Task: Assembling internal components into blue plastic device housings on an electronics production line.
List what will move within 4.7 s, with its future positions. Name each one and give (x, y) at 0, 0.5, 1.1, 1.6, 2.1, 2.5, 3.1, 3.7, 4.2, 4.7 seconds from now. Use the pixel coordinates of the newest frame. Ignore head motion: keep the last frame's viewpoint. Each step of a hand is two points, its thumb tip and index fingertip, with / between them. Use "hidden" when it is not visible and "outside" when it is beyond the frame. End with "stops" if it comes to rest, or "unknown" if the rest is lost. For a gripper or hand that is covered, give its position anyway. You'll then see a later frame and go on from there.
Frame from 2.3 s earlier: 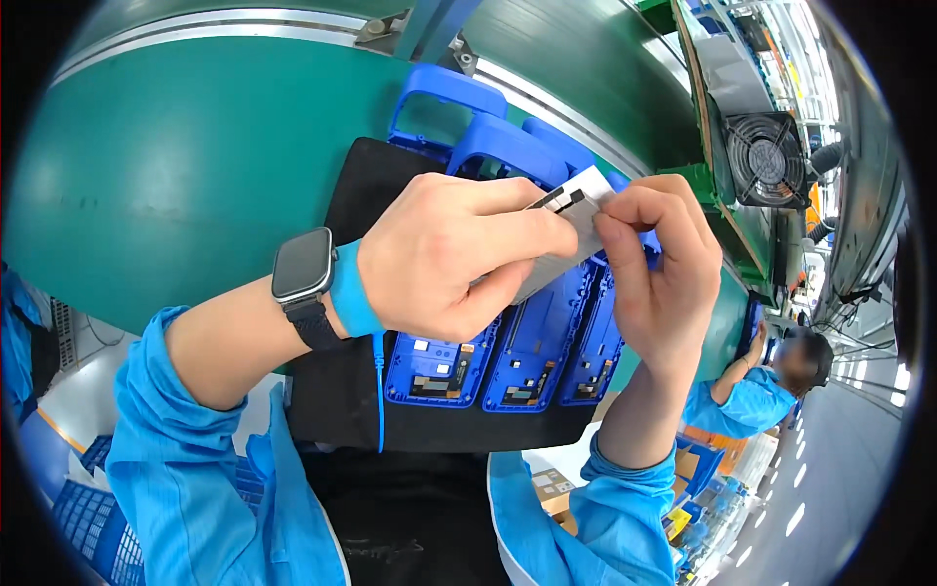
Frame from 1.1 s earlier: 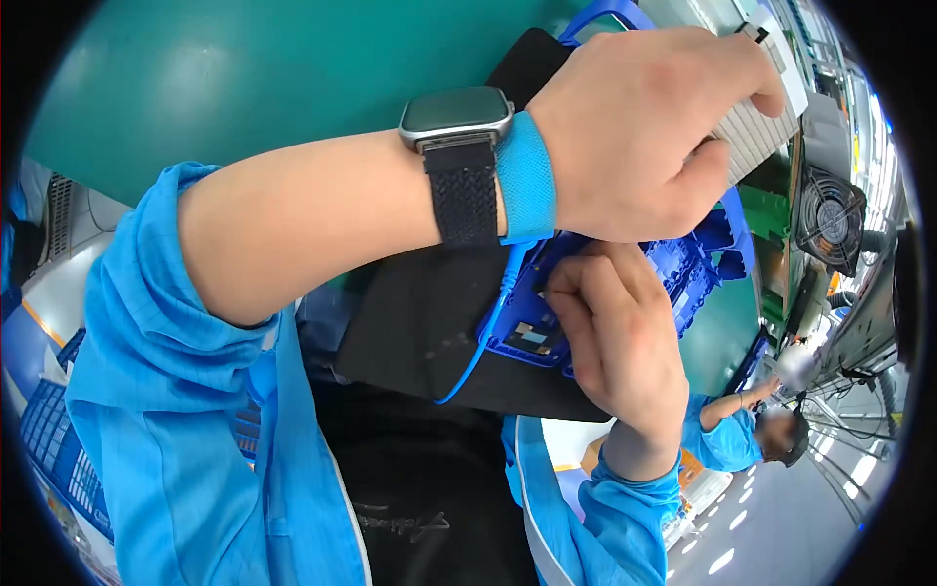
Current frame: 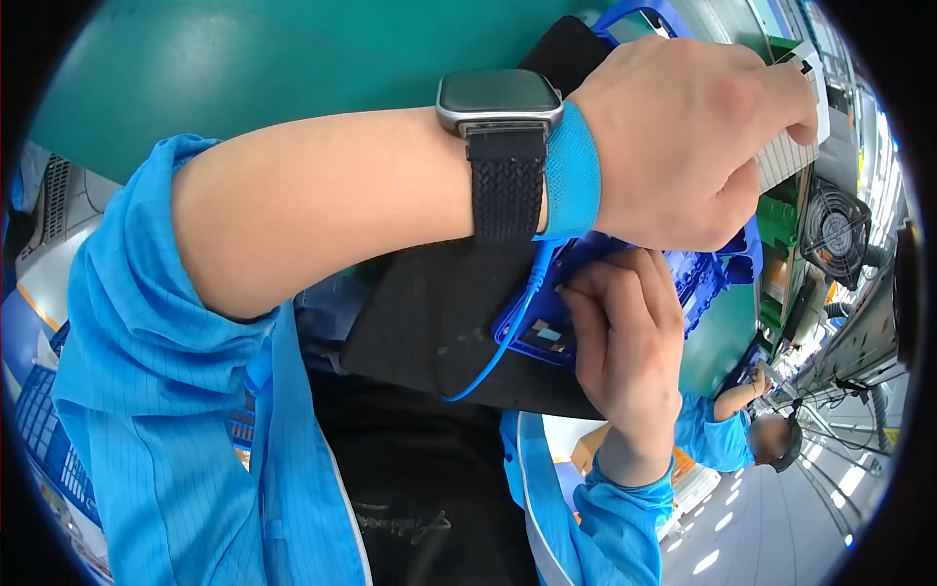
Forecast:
sheet of silver foam pads: (788, 129) (789, 138) (785, 145) (774, 115) (472, 132) (658, 350) (721, 357) (707, 162) (687, 205) (687, 260)
black tray with three blue housings: (556, 278) (556, 278) (556, 278) (556, 278) (594, 267) (674, 323) (720, 360) (712, 329) (773, 368) (773, 368)
left hand: (744, 151)/(786, 132) (746, 149)/(791, 117) (758, 150)/(793, 109) (753, 122)/(815, 67) (432, 335)/(404, 84) (539, 495)/(672, 365) (682, 419)/(711, 336) (696, 183)/(703, 122) (655, 211)/(682, 173) (649, 266)/(699, 258)
right hand: (583, 287)/(590, 287) (586, 318)/(590, 315) (581, 322)/(586, 318) (690, 349)/(708, 335) (636, 358)/(658, 340) (666, 376)/(680, 367) (614, 388)/(651, 383) (677, 402)/(688, 390) (721, 369)/(730, 368) (700, 258)/(724, 261)

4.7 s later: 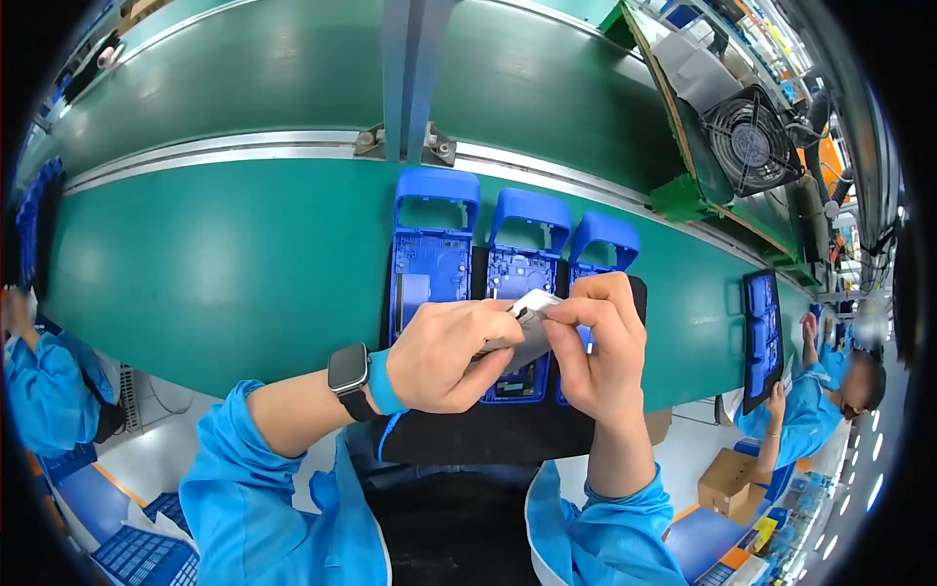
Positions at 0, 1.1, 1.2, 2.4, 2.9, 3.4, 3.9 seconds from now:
sheet of silver foam pads: (524, 331) (492, 279) (494, 278) (491, 280) (491, 281) stops
left hand: (508, 349)/(513, 331) (475, 299)/(471, 243) (476, 299)/(472, 243) (477, 303)/(478, 244) (477, 304)/(482, 248) (480, 303)/(482, 244) (485, 306)/(480, 247)
right hand: (546, 319)/(557, 311) (591, 361)/(591, 357) (591, 362)/(590, 357) (590, 364)/(589, 359) (595, 367)/(596, 361) (605, 378)/(605, 374) (605, 377)/(603, 373)

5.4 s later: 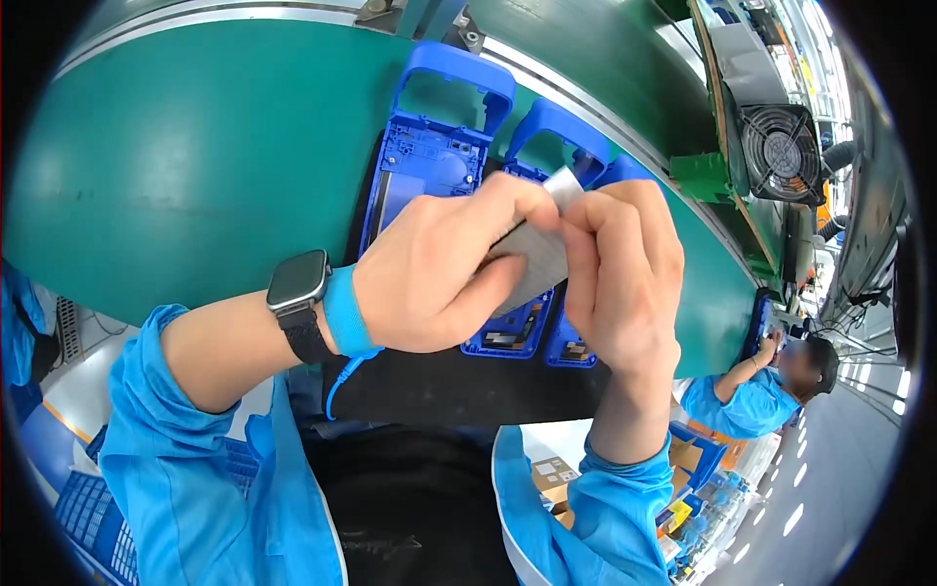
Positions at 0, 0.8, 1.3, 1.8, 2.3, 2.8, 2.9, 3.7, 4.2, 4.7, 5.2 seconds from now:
sheet of silver foam pads: (533, 246) (515, 161) (515, 169) (512, 179) (537, 161) (527, 203) (524, 201) (527, 218) (532, 221) (518, 196) (515, 168)
small silver foam pad: hidden hidden hidden hidden hidden outside outside hidden hidden (690, 231) (584, 312)
left hand: (509, 258)/(536, 210) (487, 208)/(510, 116) (487, 212)/(513, 125) (484, 223)/(507, 136) (494, 216)/(513, 134) (497, 228)/(516, 188) (495, 226)/(513, 186) (505, 256)/(515, 214) (505, 260)/(514, 218) (487, 231)/(501, 188) (485, 201)/(503, 153)
right hand: (564, 223)/(571, 219) (513, 308)/(515, 302) (506, 299)/(503, 288) (502, 304)/(501, 294) (514, 298)/(522, 289) (574, 257)/(585, 255) (635, 191)/(639, 193) (632, 27)/(637, 32) (643, 31)/(638, 37) (637, 279)/(657, 249) (562, 327)/(572, 315)

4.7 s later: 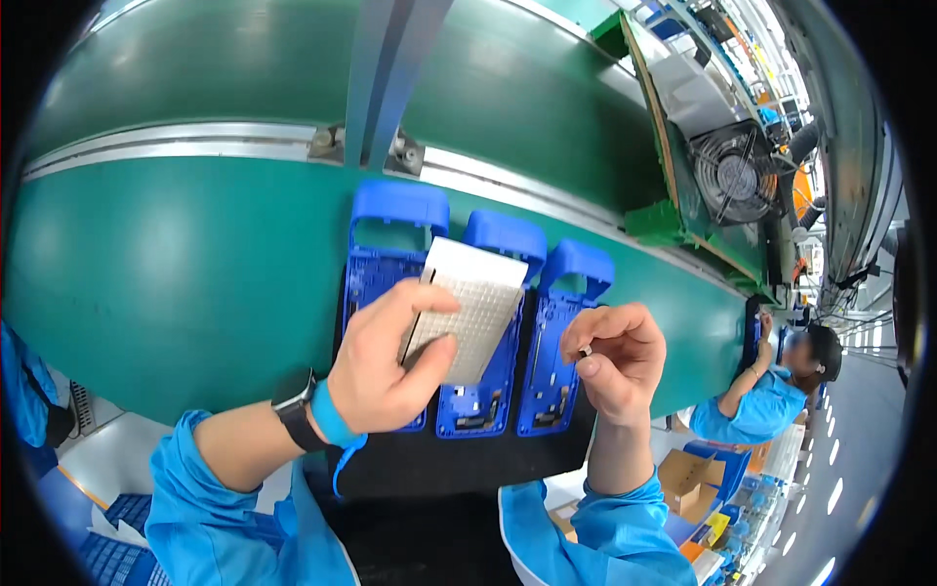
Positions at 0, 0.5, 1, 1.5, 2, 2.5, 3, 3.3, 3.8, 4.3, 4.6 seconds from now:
sheet of silver foam pads: (466, 309) (456, 290) (459, 291) (453, 293) (450, 298) (455, 294) (481, 312) (477, 325) (440, 262) (361, 207) (375, 208)
small silver foam pad: (586, 352) (513, 416) (477, 418) (455, 420) (460, 415) (458, 411) hidden hidden hidden hidden hidden
left hand: (444, 341)/(448, 306) (436, 320)/(442, 281) (445, 313)/(452, 274) (443, 313)/(455, 282) (433, 318)/(445, 291) (440, 317)/(450, 288) (455, 340)/(468, 309) (453, 351)/(467, 322) (422, 287)/(417, 240) (350, 203)/(332, 163) (352, 209)/(341, 166)
right hand: (580, 364)/(600, 330) (525, 406)/(532, 396) (513, 410)/(516, 403) (506, 414)/(507, 402) (512, 414)/(511, 394) (511, 411)/(510, 392) (565, 320)/(574, 312) (550, 307)/(552, 302) (530, 334)/(533, 339) (404, 367)/(402, 367) (401, 367)/(397, 364)

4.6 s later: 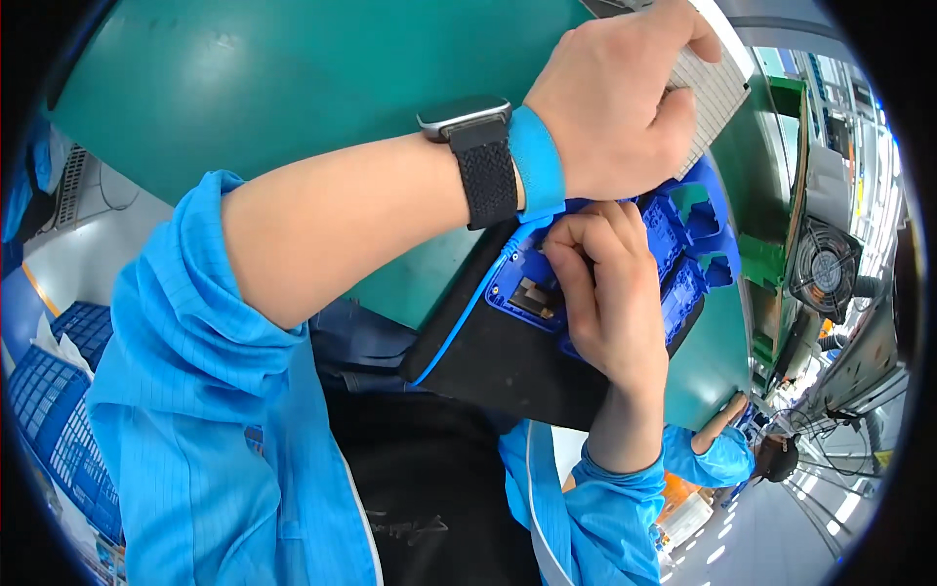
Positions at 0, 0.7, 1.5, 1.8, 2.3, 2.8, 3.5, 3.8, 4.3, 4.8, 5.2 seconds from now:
sheet of silver foam pads: (703, 91) (722, 133) (687, 114) (700, 109) (703, 113) (703, 118) (607, 437) (610, 492) hidden hidden hidden
black tray with three blue housings: (568, 286) (568, 286) (568, 286) (568, 286) (568, 286) (568, 286) (612, 305) (674, 346) (677, 407) (717, 393) (770, 413)
left hand: (673, 72)/(702, 38) (682, 128)/(712, 98) (668, 125)/(685, 97) (672, 108)/(693, 84) (680, 109)/(701, 83) (676, 105)/(698, 71) (580, 458)/(605, 402) (554, 518)/(604, 494) unknown
right hand: (558, 247)/(559, 241) (713, 226)/(720, 219) (713, 236)/(720, 239) (571, 283)/(574, 274) (565, 287)/(567, 278) (599, 301)/(621, 289) (508, 417)/(516, 403) (599, 412)/(584, 387) (636, 451)/(635, 428) (667, 380)/(663, 381) (600, 320)/(592, 321)

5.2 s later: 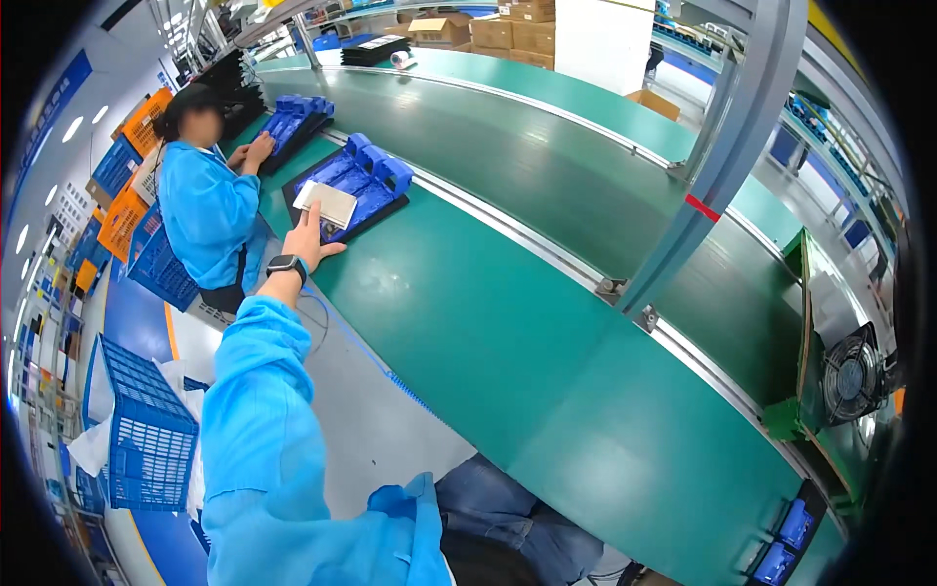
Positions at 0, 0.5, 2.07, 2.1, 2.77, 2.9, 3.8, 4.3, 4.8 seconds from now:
sheet of silver foam pads: (325, 204) (349, 196) (592, 435) (590, 437) (661, 473) (663, 479) (660, 424) stops
black tray with three blue housings: (348, 192) (347, 188) (640, 477) (640, 477) (633, 473) stops
left hand: (340, 250)/(315, 198) (338, 237)/(350, 196) (550, 522)/(588, 440) (549, 521)/(586, 441) (638, 484)/(656, 469) (641, 493)/(660, 479) (643, 435)/(660, 414) (647, 434)/(667, 412) (648, 433)/(671, 412)
right hand: (677, 541)/(670, 544) (590, 580)/(586, 585) (637, 537)/(687, 515) (639, 534)/(687, 513) (674, 506)/(689, 499) (680, 498)/(693, 493) (688, 509)/(691, 508) (656, 527)/(660, 523) (653, 528)/(656, 522)

